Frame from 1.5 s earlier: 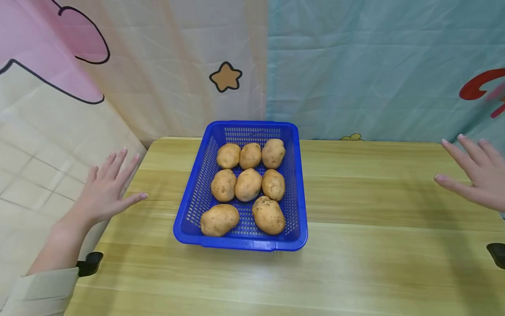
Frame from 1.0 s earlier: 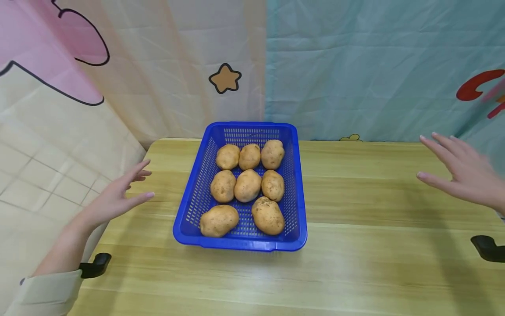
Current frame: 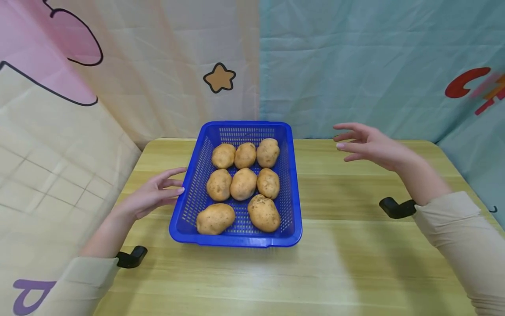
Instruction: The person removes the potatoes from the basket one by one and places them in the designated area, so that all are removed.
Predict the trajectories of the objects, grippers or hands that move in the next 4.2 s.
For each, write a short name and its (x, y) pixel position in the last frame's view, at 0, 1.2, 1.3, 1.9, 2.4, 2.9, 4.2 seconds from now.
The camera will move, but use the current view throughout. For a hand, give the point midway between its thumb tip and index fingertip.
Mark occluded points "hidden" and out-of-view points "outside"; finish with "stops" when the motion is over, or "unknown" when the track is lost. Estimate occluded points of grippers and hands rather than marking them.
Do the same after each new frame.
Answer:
right hand: (335, 135) (248, 152) (242, 155) (212, 180) (206, 201) (211, 211) (211, 217)

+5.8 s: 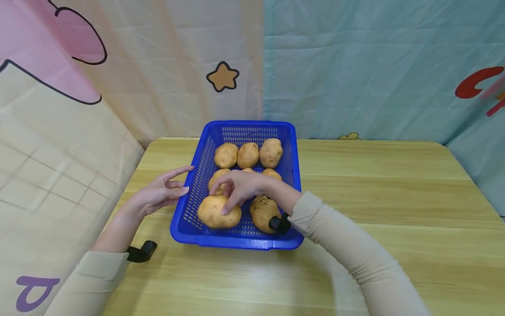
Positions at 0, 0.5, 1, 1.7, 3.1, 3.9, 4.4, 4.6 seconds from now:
large oblong potato: (219, 212) (227, 194) (245, 176) (281, 156) (322, 163) (321, 164) (320, 156) (319, 153)
right hand: (214, 206) (225, 187) (247, 166) (286, 147) (329, 156) (329, 158) (327, 149) (326, 147)

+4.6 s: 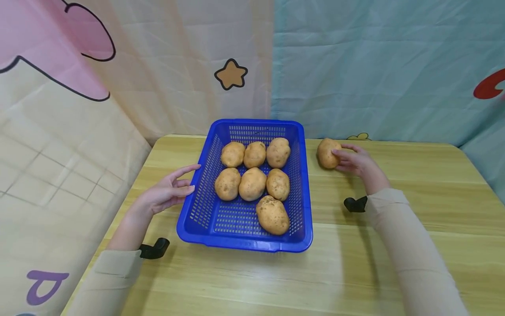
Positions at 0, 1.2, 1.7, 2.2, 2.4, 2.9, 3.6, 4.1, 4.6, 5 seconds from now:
right hand: (335, 147) (341, 138) (339, 139) (325, 158) (318, 164) (296, 173) (268, 197) (267, 205) (268, 208) (263, 211)

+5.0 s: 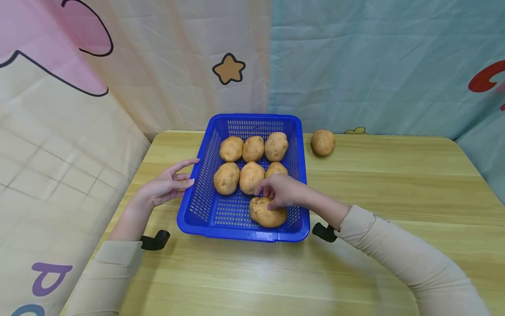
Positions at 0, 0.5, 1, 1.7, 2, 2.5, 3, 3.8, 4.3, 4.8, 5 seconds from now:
large speckled potato: (267, 212) (265, 214) (265, 215) (260, 206) (263, 194) (282, 177) (301, 167) (328, 163) (343, 166) (351, 168) (353, 168)
right hand: (261, 204) (257, 212) (258, 212) (256, 202) (262, 187) (284, 170) (306, 158) (335, 156) (352, 159) (361, 161) (362, 162)

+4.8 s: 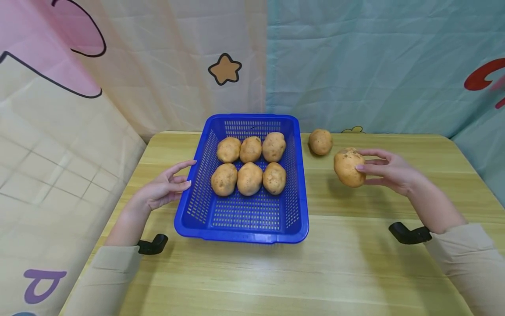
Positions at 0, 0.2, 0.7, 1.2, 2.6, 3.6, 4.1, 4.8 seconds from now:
large speckled potato: (350, 168) (351, 168) (350, 168) (350, 164) (345, 144) stops
right hand: (359, 161) (360, 161) (360, 162) (357, 158) (354, 139) (358, 130) (353, 121) (315, 125)

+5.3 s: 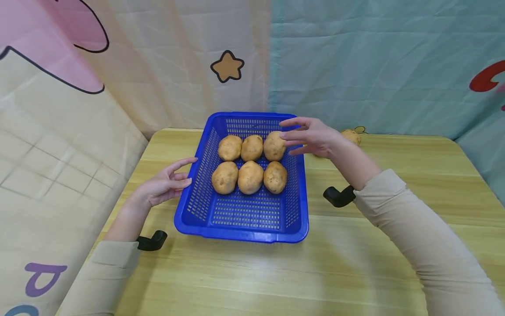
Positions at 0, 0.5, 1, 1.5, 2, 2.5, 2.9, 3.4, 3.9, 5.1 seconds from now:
small oval potato: (275, 177) (275, 177) (275, 177) (275, 177) (275, 180) (274, 178) (272, 173) (269, 168) (269, 164) (283, 152)
right hand: (281, 129) (257, 135) (258, 147) (264, 160) (265, 169) (264, 171) (263, 164) (261, 159) (264, 155) (286, 143)

